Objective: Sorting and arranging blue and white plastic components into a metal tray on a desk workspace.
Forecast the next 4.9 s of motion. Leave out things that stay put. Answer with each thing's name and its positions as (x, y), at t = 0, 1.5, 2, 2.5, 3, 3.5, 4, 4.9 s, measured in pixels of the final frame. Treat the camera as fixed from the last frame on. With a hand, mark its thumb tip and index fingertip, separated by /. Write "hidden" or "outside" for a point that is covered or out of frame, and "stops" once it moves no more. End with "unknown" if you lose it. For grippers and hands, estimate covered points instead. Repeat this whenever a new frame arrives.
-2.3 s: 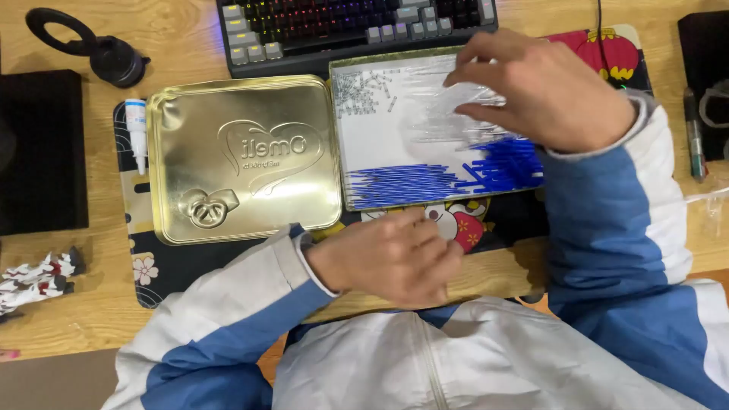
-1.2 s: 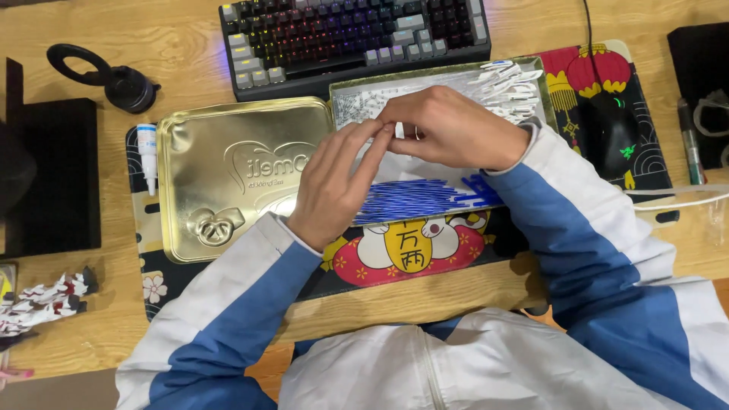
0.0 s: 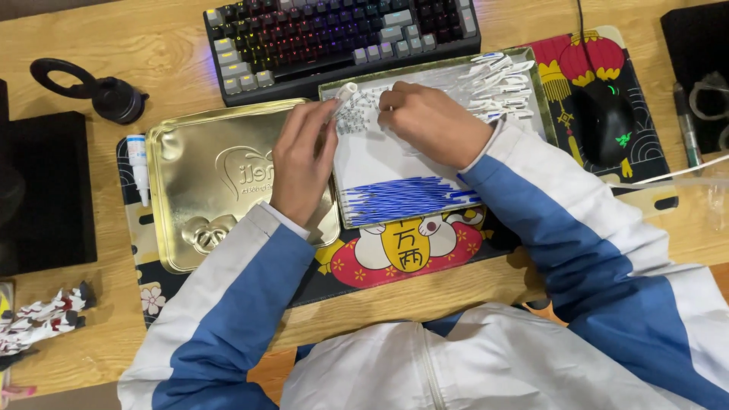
thin blue pen refill: hidden hidden hidden hidden (387, 142) (443, 106) (426, 66) hidden
right hand: (391, 122)/(389, 124) (385, 103)/(368, 90) (373, 151)/(351, 88) (391, 190)/(393, 185) (412, 159)/(387, 134) (415, 114)/(418, 106) (421, 66)/(402, 95) (494, 184)/(490, 175)

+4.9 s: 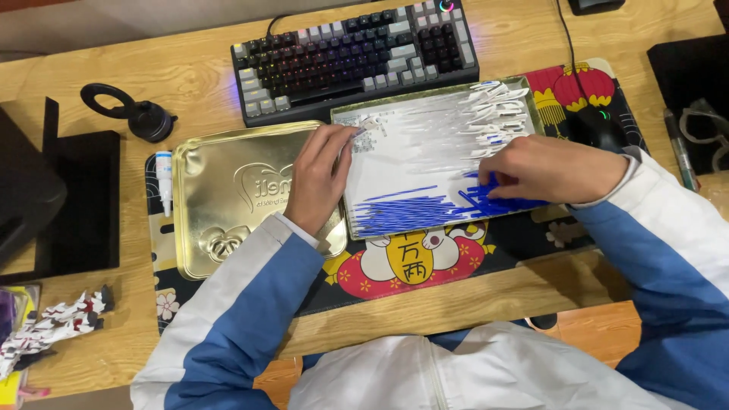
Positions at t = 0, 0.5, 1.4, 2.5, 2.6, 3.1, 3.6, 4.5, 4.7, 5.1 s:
clear pen barrel with white clip: (361, 124) (361, 126) (364, 126) (372, 135) (373, 135) (367, 148) (373, 149) (318, 143) (322, 146) (326, 149)
blue pen plunger: hidden (498, 188) (432, 100) (420, 110) (417, 115) (393, 146) (400, 143) (319, 121) (327, 123) (324, 129)
left hand: (352, 146)/(357, 128) (350, 145)/(357, 128) (351, 144)/(358, 129) (359, 149)/(362, 127) (356, 149)/(360, 127) (358, 156)/(360, 138) (357, 154)/(366, 136) (312, 181)/(309, 149) (313, 182)/(311, 151) (323, 191)/(318, 150)
right hand: (493, 199)/(489, 191) (499, 203)/(497, 194) (425, 107)/(407, 83) (399, 122)/(386, 121) (400, 129)/(376, 120) (398, 150)/(350, 144) (374, 163)/(355, 144) (450, 76)/(444, 62) (456, 99)/(450, 92) (472, 88)/(472, 74)

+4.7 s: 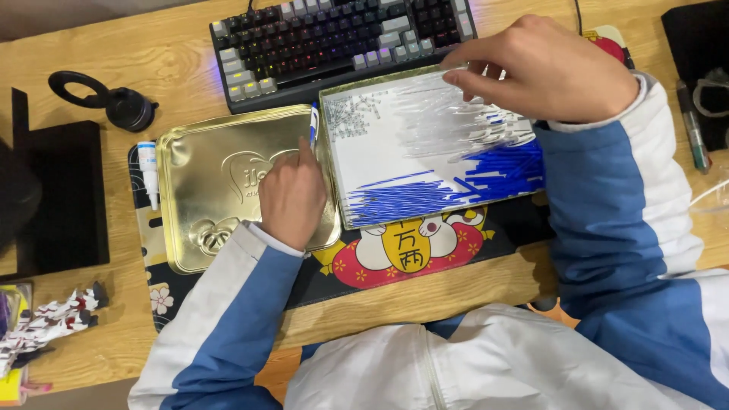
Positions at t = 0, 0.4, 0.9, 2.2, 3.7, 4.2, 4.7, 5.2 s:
left hand: (303, 170)/(300, 138) (314, 179)/(308, 136) (330, 163)/(311, 127) (325, 154)/(311, 129) (334, 149)/(333, 131) (331, 147)/(330, 126) stops
right hand: (451, 80)/(445, 71) (469, 65)/(469, 49) (461, 84)/(454, 68) (457, 95)/(455, 82) (396, 64)/(390, 84) (381, 120)/(383, 116) (381, 132)/(380, 129) (382, 128)/(384, 123)

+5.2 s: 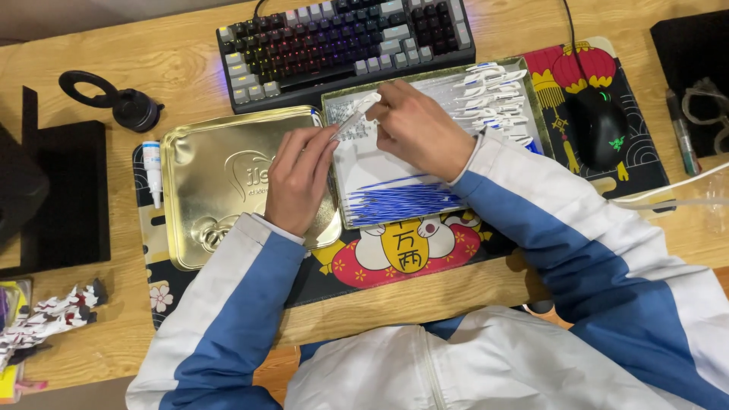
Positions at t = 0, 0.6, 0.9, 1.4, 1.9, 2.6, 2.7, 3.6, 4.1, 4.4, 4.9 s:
clear pen barrel with white clip: (355, 116) (351, 113) (350, 116) (350, 121) (351, 122) (351, 119) (352, 120) (352, 125) stops
thin blue pen refill: hidden hidden hidden hidden hidden (396, 191) (389, 190) (433, 82) (407, 110) (359, 129) (356, 127)
right hand: (382, 129)/(384, 124) (375, 90)/(367, 82) (373, 98)/(365, 91) (366, 135)/(341, 88) (395, 187)/(395, 183) (405, 203)/(410, 201) (419, 202)/(380, 198) (435, 88)/(417, 102) (410, 139)/(375, 107) (439, 179)/(452, 172) (483, 191)/(477, 183)

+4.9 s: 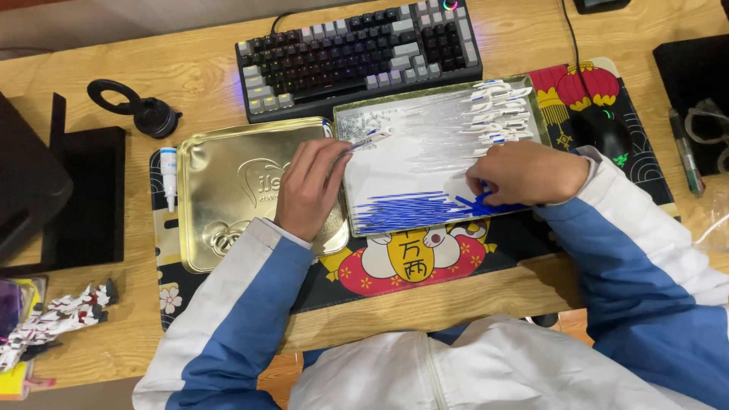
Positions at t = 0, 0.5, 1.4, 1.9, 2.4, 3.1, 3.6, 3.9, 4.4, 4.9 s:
clear pen barrel with white clip: (366, 140) (367, 140) (386, 155) (385, 155) (389, 158) (383, 159) (383, 179) (384, 173) (393, 162) (305, 131)
thin blue pen refill: (367, 139) (365, 140) (380, 156) (380, 157) (382, 159) (378, 161) hidden hidden hidden hidden
blue pen plunger: hidden (491, 182) (439, 146) (444, 148) (449, 149) (427, 153) (410, 188) (418, 176) (430, 156) (314, 109)
left hand: (347, 157)/(351, 147) (348, 158)/(347, 146) (359, 167)/(358, 154) (360, 167)/(358, 153) (360, 168)/(360, 153) (358, 166)/(363, 159) (360, 169)/(364, 164) (362, 172)/(366, 166) (360, 173)/(368, 158) (302, 167)/(296, 138)
right hand: (488, 203)/(483, 196) (482, 199)/(490, 197) (427, 156)/(416, 147) (431, 163)/(416, 151) (430, 168)/(422, 143) (420, 162)/(403, 150) (411, 195)/(384, 180) (408, 183)/(387, 168) (401, 174)/(378, 143) (430, 130)/(410, 89)

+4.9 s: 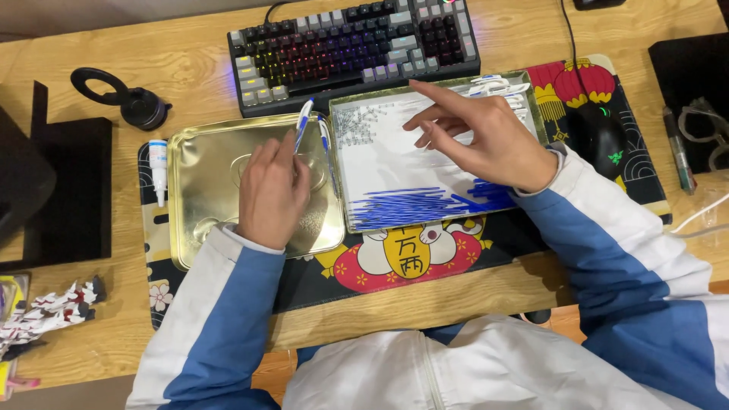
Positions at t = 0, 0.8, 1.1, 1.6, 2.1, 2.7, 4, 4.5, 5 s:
clear pen barrel with white clip: (302, 125) (313, 142) (312, 141) (310, 136) (313, 138) (316, 135) stops
blue pen plunger: (311, 102) (314, 117) (313, 117) (309, 118) (310, 118) stops
clear pen barrel with white clip: hidden hidden hidden hidden hidden hidden (459, 115) (376, 153) (361, 145)
left hand: (298, 162)/(293, 133) (313, 176)/(299, 140) (315, 174)/(307, 145) (316, 173)/(307, 141) (318, 171)/(310, 142) (330, 169)/(317, 141) (324, 164)/(314, 133) (340, 168)/(348, 138) (336, 167)/(341, 152)
right hand: (430, 126)/(411, 84) (425, 135)/(402, 116) (422, 137)/(403, 120) (422, 140)/(406, 129) (425, 139)/(415, 131) (433, 142)/(431, 136) (458, 114)/(466, 111) (399, 145)/(396, 148) (403, 113)/(375, 130)

